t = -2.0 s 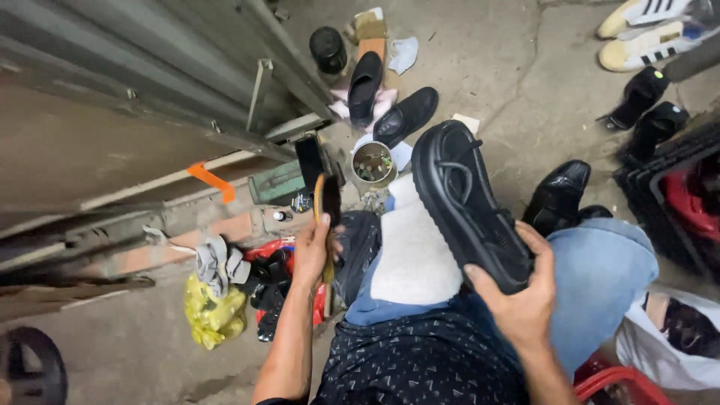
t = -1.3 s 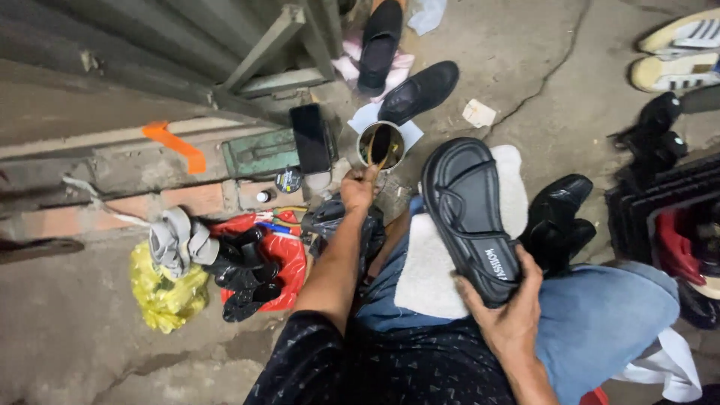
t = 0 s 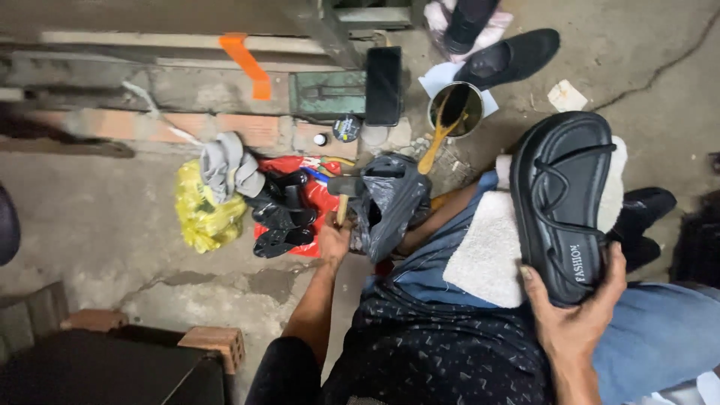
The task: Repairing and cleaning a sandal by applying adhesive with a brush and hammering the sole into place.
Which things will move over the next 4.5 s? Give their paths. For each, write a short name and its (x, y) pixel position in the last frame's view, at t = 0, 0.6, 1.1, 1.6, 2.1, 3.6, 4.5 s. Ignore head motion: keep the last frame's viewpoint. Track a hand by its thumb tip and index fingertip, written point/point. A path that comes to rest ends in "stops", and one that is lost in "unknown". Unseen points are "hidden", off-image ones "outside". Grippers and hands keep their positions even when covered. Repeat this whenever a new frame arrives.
black strappy platform sandal: (562, 206) (581, 230) (590, 237) (588, 243) (578, 237) (580, 246) (625, 224)
rubber mallet with wooden handle: (343, 196) (467, 214) (519, 234) (576, 224) (590, 212) (540, 175) (557, 219)
left hand: (347, 221)/(341, 216) (465, 233)/(469, 216) (510, 255)/(503, 269) (563, 244)/(539, 246) (582, 236)/(563, 220) (524, 198)/(530, 180) (531, 238)/(519, 258)
right hand: (530, 273)/(616, 250) (585, 287)/(618, 266) (568, 295)/(592, 271) (581, 298)/(604, 263) (574, 290)/(594, 257) (582, 303)/(603, 277) (620, 259)/(640, 234)

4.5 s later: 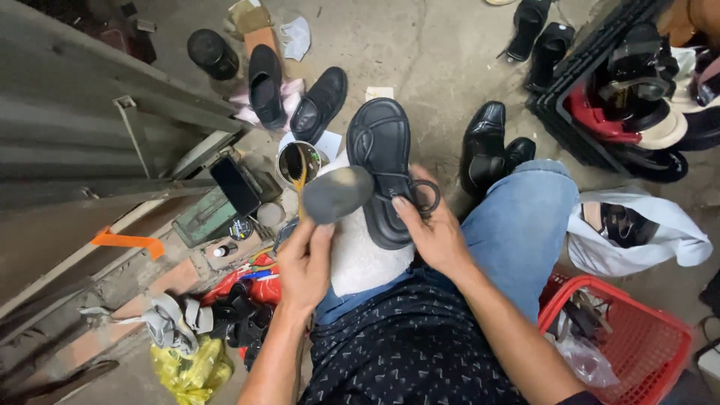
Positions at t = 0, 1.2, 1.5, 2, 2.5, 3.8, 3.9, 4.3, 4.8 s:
black strappy platform sandal: (382, 171) (379, 163) (382, 165) (396, 146) (416, 155) (380, 209) (392, 217) (357, 192) (372, 196)
rubber mallet with wooden handle: (333, 202) (308, 225) (329, 233) (320, 217) (332, 227) (320, 198) (335, 207) (387, 248) (375, 236)
left hand: (326, 226)/(333, 245) (303, 253)/(307, 265) (323, 258)/(320, 277) (332, 225)/(325, 213) (340, 243)/(333, 234) (321, 217)/(326, 238) (332, 232)/(340, 226) (375, 265)/(374, 229) (368, 258)/(369, 270)
right hand: (391, 196)/(407, 167) (383, 144)/(413, 161) (391, 147)/(418, 165) (398, 139)/(411, 144) (435, 140)/(444, 149) (410, 242)/(424, 188) (421, 260)/(440, 192) (412, 235)/(399, 190) (411, 243)/(415, 209)

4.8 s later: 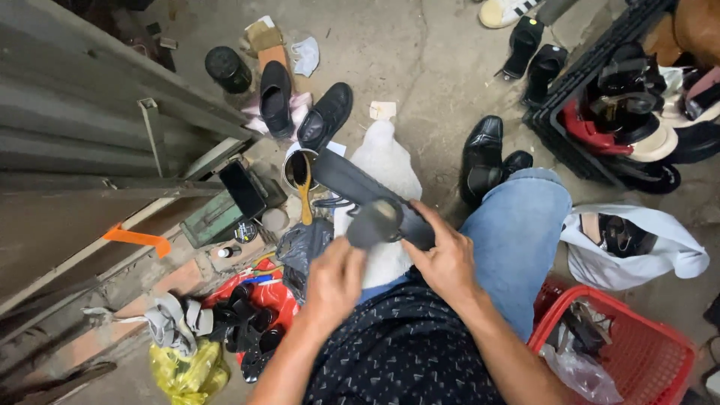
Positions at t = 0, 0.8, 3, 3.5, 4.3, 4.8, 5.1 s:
black strappy platform sandal: (369, 194) (368, 186) (359, 200) (382, 202) (450, 221) (409, 200) (373, 192)
rubber mallet with wooden handle: (370, 231) (360, 222) (175, 238) (327, 242) (411, 226) (356, 206) (349, 222)
left hand: (363, 250)/(365, 263) (353, 243)/(354, 220) (218, 258)/(237, 264) (303, 263)/(310, 268) (387, 248)/(390, 235) (347, 234)/(350, 228) (348, 237)/(350, 223)
right hand: (406, 240)/(409, 206) (381, 232)/(394, 167) (338, 237)/(363, 168) (364, 244)/(390, 178) (447, 255)/(489, 209) (409, 233)/(447, 187) (392, 233)/(424, 193)

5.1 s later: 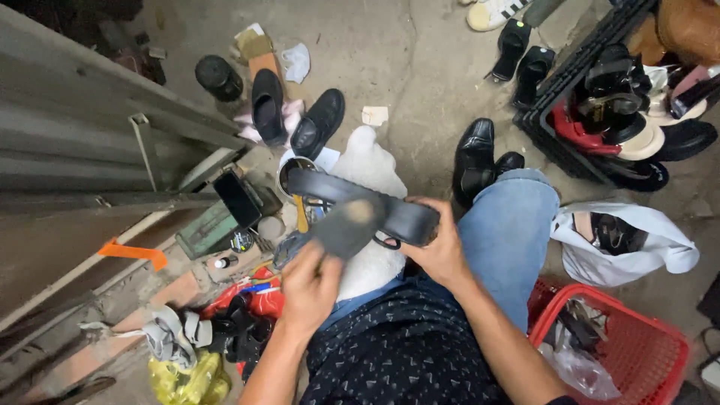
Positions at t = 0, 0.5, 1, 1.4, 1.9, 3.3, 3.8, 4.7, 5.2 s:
black strappy platform sandal: (366, 200) (356, 194) (376, 212) (377, 211) (371, 214) (362, 214) (394, 209) (380, 217) (373, 184)
rubber mallet with wooden handle: (343, 232) (388, 243) (345, 233) (333, 231) (348, 247) (275, 231) (277, 199) (321, 231) (287, 209)
left hand: (343, 247)/(344, 233) (366, 269)/(364, 231) (339, 255)/(320, 221) (327, 256)/(315, 225) (334, 264)/(326, 232) (299, 252)/(309, 263) (286, 219)/(301, 246) (315, 257)/(327, 244) (285, 231)/(296, 256)
right hand: (386, 240)/(416, 200) (398, 239)/(404, 202) (403, 262)/(419, 212) (409, 267)/(421, 221) (406, 268)/(415, 222) (360, 229)/(356, 191) (387, 182)/(389, 155) (394, 156)/(384, 164) (388, 201)/(407, 159)

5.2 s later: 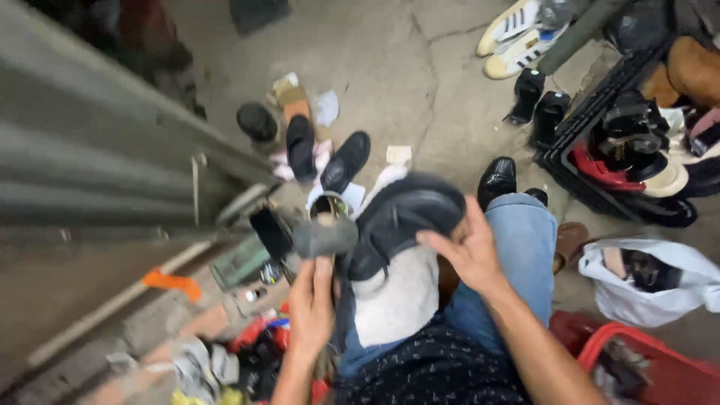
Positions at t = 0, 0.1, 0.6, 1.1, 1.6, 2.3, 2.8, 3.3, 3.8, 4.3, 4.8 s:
black strappy platform sandal: (405, 222) (419, 241) (416, 255) (413, 256) (408, 251) (419, 254) (401, 242) (401, 241) (409, 246) (404, 249) (406, 253)
rubber mallet with wooden handle: (325, 244) (333, 262) (423, 320) (398, 312) (441, 288) (387, 303) (362, 282) (350, 263) (331, 261) (356, 254) (220, 283)
left hand: (324, 265)/(333, 289) (332, 281)/(338, 304) (405, 334)/(406, 312) (397, 325)/(396, 312) (420, 304)/(425, 274) (386, 308)/(386, 299) (368, 295)/(362, 308) (350, 286)/(349, 306) (346, 284)/(350, 302) (353, 268)/(357, 288) (256, 298)/(282, 322)
right hand: (420, 237)/(436, 198) (444, 272)/(448, 224) (449, 289)/(435, 245) (445, 284)/(447, 247) (457, 292)/(445, 243) (448, 286)/(448, 243) (404, 268)/(406, 223) (402, 266)/(406, 224) (400, 269)/(411, 225) (394, 267)/(409, 227) (387, 287)/(410, 225)

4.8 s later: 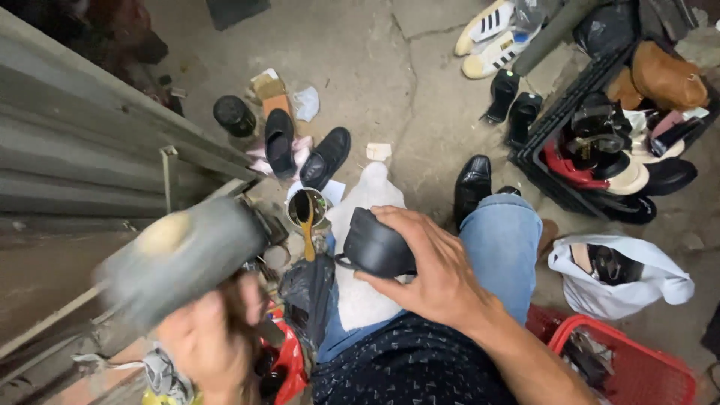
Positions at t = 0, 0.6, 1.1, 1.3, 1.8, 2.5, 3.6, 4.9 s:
black strappy platform sandal: (377, 243) (429, 255) (440, 251) (441, 250) (450, 248) (413, 247) (420, 247) (387, 232)
rubber mallet with wooden handle: (186, 270) (349, 262) (389, 269) (385, 247) (390, 240) (336, 239) (310, 256) (323, 206)
left hand: (222, 285)/(250, 310) (343, 286)/(337, 311) (377, 287)/(386, 291) (377, 272)/(375, 295) (384, 267)/(386, 272) (334, 257)/(337, 264) (325, 273)/(327, 290) (320, 214)/(324, 225)
right hand: (358, 277)/(380, 215) (415, 292)/(450, 234) (440, 289)/(474, 236) (440, 288)/(475, 237) (452, 284)/(486, 237) (426, 273)/(454, 232) (469, 256)/(471, 231) (419, 277)/(441, 220)

